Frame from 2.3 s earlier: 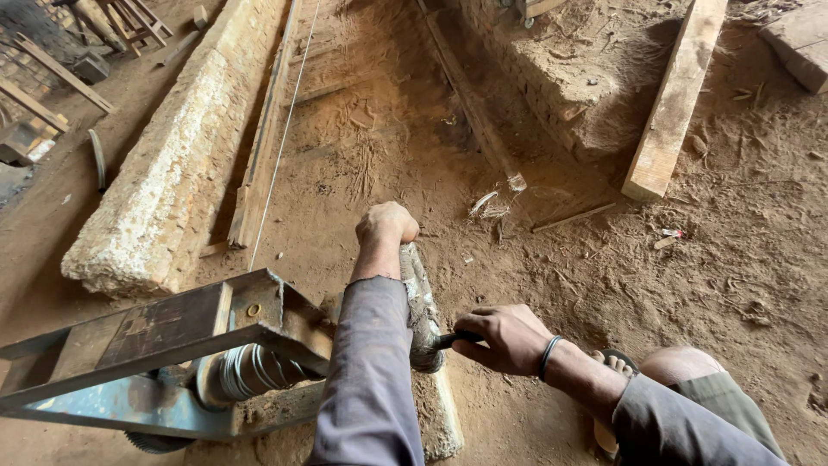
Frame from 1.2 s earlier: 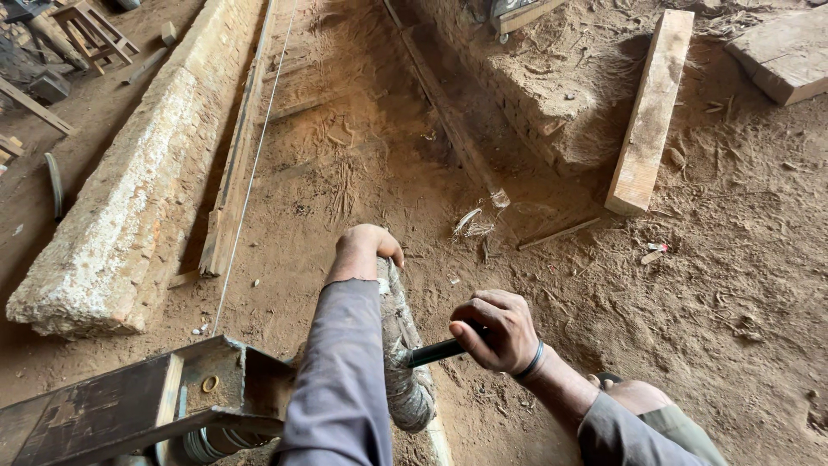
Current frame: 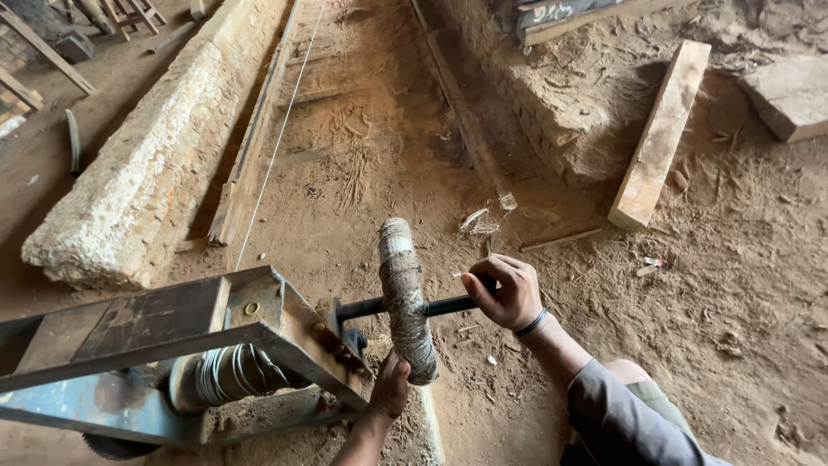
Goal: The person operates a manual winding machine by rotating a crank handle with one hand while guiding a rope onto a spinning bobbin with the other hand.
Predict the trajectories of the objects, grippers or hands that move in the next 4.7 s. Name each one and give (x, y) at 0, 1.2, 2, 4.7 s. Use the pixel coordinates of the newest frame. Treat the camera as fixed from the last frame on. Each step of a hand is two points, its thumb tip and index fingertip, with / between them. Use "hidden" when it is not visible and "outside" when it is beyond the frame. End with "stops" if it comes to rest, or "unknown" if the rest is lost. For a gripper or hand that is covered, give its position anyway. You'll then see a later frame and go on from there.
rope-wrapped winch handwheel with black crank handle: (406, 300) (405, 302) (409, 285) (431, 288)
left hand: (402, 362)/(413, 337) (396, 325)/(425, 335) (405, 321)/(414, 319) outside/(525, 435)
right hand: (465, 276)/(472, 277) (455, 235)/(468, 240) (453, 199)/(463, 209) (453, 186)/(461, 196)

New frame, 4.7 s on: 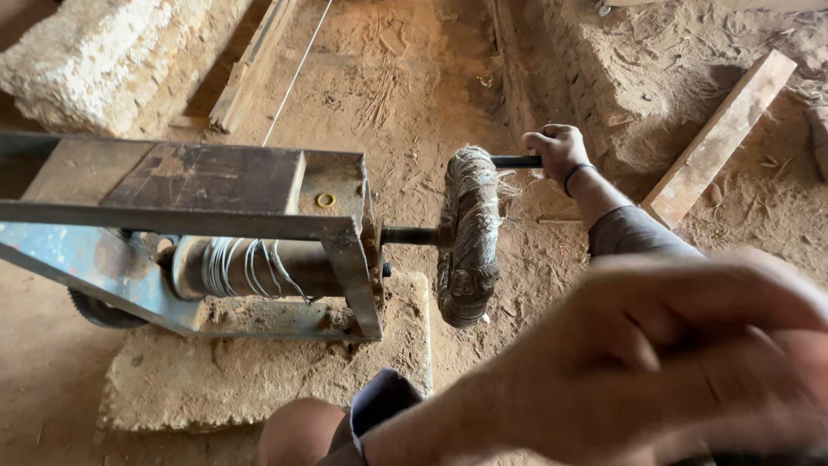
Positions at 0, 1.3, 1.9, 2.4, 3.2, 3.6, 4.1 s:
rope-wrapped winch handwheel with black crank handle: (470, 234) (469, 212) (463, 259) (458, 257) (451, 261) (445, 266) (438, 258)
left hand: outside (483, 225)/(474, 157) (470, 215)/(467, 148) (473, 198)/(464, 156) (474, 180)/(457, 171) (473, 182)/(456, 184) (468, 175)/(454, 174)
right hand: (528, 134)/(531, 147) (506, 139)/(514, 155) (479, 172)/(480, 174) (474, 185)/(475, 187) (475, 203)/(478, 213) (470, 229)/(473, 240) (466, 239)/(470, 251)

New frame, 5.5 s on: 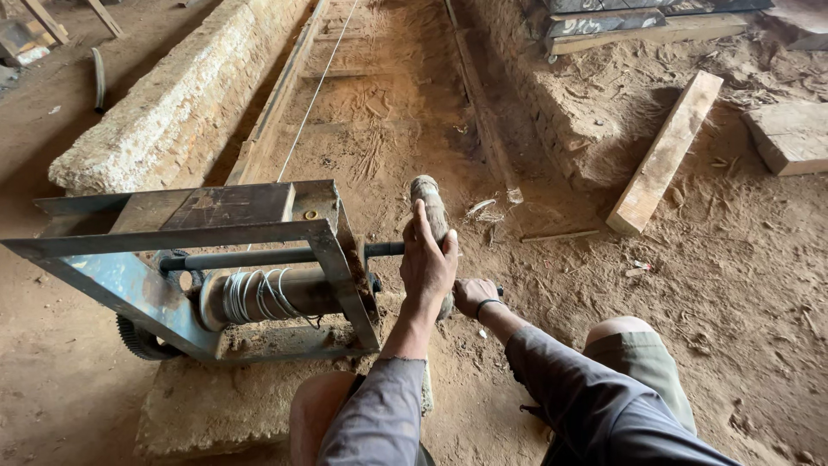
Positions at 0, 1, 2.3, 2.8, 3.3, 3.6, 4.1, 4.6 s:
rope-wrapped winch handwheel with black crank handle: (433, 233) (429, 231) (445, 267) (445, 260) (452, 252) (455, 250) (438, 246) (434, 246)
left hand: (452, 233)/(416, 198) (457, 235)/(423, 194) (435, 205)/(420, 172) (437, 194)/(428, 174) (442, 184)/(436, 175) (445, 182)/(439, 178) (446, 168)/(441, 170) (437, 256)/(412, 226)
right hand: (456, 290)/(461, 299) (452, 296)/(465, 312) (458, 296)/(468, 311) (470, 305)/(473, 302) (465, 270)/(481, 273) (463, 251)/(480, 253) (452, 226)/(476, 238) (446, 210)/(467, 219)

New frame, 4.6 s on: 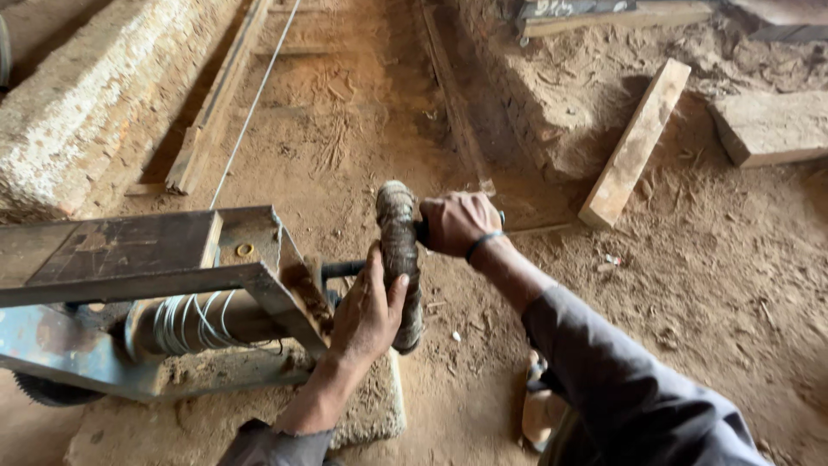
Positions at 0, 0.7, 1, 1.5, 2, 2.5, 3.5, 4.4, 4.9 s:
rope-wrapped winch handwheel with black crank handle: (400, 259) (404, 240) (405, 237) (410, 238) (414, 233) (416, 224) (424, 273) (423, 264) (420, 265)
left hand: (403, 273)/(374, 237) (423, 288)/(379, 238) (426, 280)/(382, 237) (440, 294)/(398, 238) (452, 293)/(416, 234) (437, 259)/(420, 198) (437, 207)/(408, 165) (427, 224)/(399, 188) (426, 244)/(396, 202)
right hand: (413, 216)/(437, 225) (419, 192)/(433, 194) (421, 194)/(434, 193) (420, 188)/(433, 189) (428, 198)/(435, 194) (429, 208)/(438, 203) (432, 238)/(441, 237) (430, 262)/(441, 262) (430, 281)/(441, 279)

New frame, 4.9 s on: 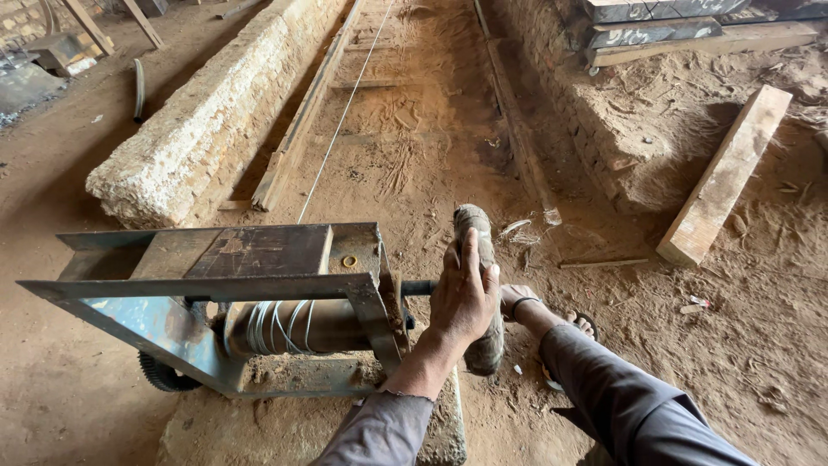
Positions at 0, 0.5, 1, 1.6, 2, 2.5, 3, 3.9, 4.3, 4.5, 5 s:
rope-wrapped winch handwheel with black crank handle: (481, 290) (473, 276) (464, 278) (458, 280) (465, 304) (469, 311) (471, 311) (478, 303) (481, 297) (484, 291) (484, 282)
left hand: (494, 268)/(467, 226) (502, 290)/(469, 244) (501, 301)/(472, 249) (474, 278)/(457, 228) (472, 270)/(454, 217) (472, 257)/(458, 225) (471, 249)/(453, 219) (474, 233)/(458, 224) (474, 232)/(460, 231) stops
right hand: (488, 308)/(499, 307) (484, 330)/(495, 328) (481, 348)/(492, 344) (481, 360)/(491, 356) (486, 364)/(496, 363) (486, 367)/(499, 368) (489, 370)/(500, 372) (491, 375)/(497, 364) (487, 390)/(497, 353) (488, 378)/(499, 349) (487, 356)/(516, 342)

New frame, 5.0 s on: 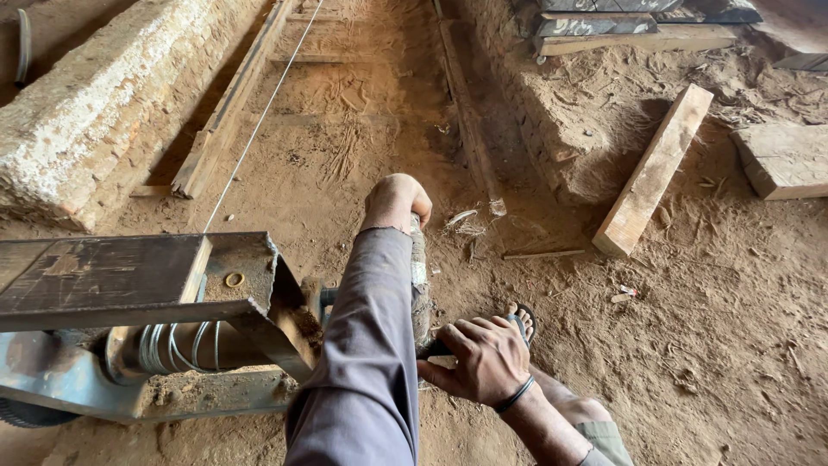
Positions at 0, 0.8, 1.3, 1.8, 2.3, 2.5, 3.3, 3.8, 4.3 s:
rope-wrapped winch handwheel with black crank handle: (418, 282) (410, 289) (398, 299) (399, 295) (400, 294) (400, 294) (397, 295) stops
left hand: (411, 226)/(398, 228) (419, 205)/(406, 207) (366, 330)/(365, 320) (397, 341)/(387, 317) (390, 335)/(401, 324) (388, 330)/(404, 332) (390, 323)/(410, 336) (365, 321)/(415, 336) (398, 340)/(398, 326)
right hand: (415, 366)/(445, 349) (414, 340)/(451, 333) (404, 326)/(445, 322) (401, 314)/(444, 311) (400, 288)/(449, 289) (399, 278)/(449, 279) (394, 242)/(440, 249) (392, 222)/(430, 234) (394, 210)/(431, 226)

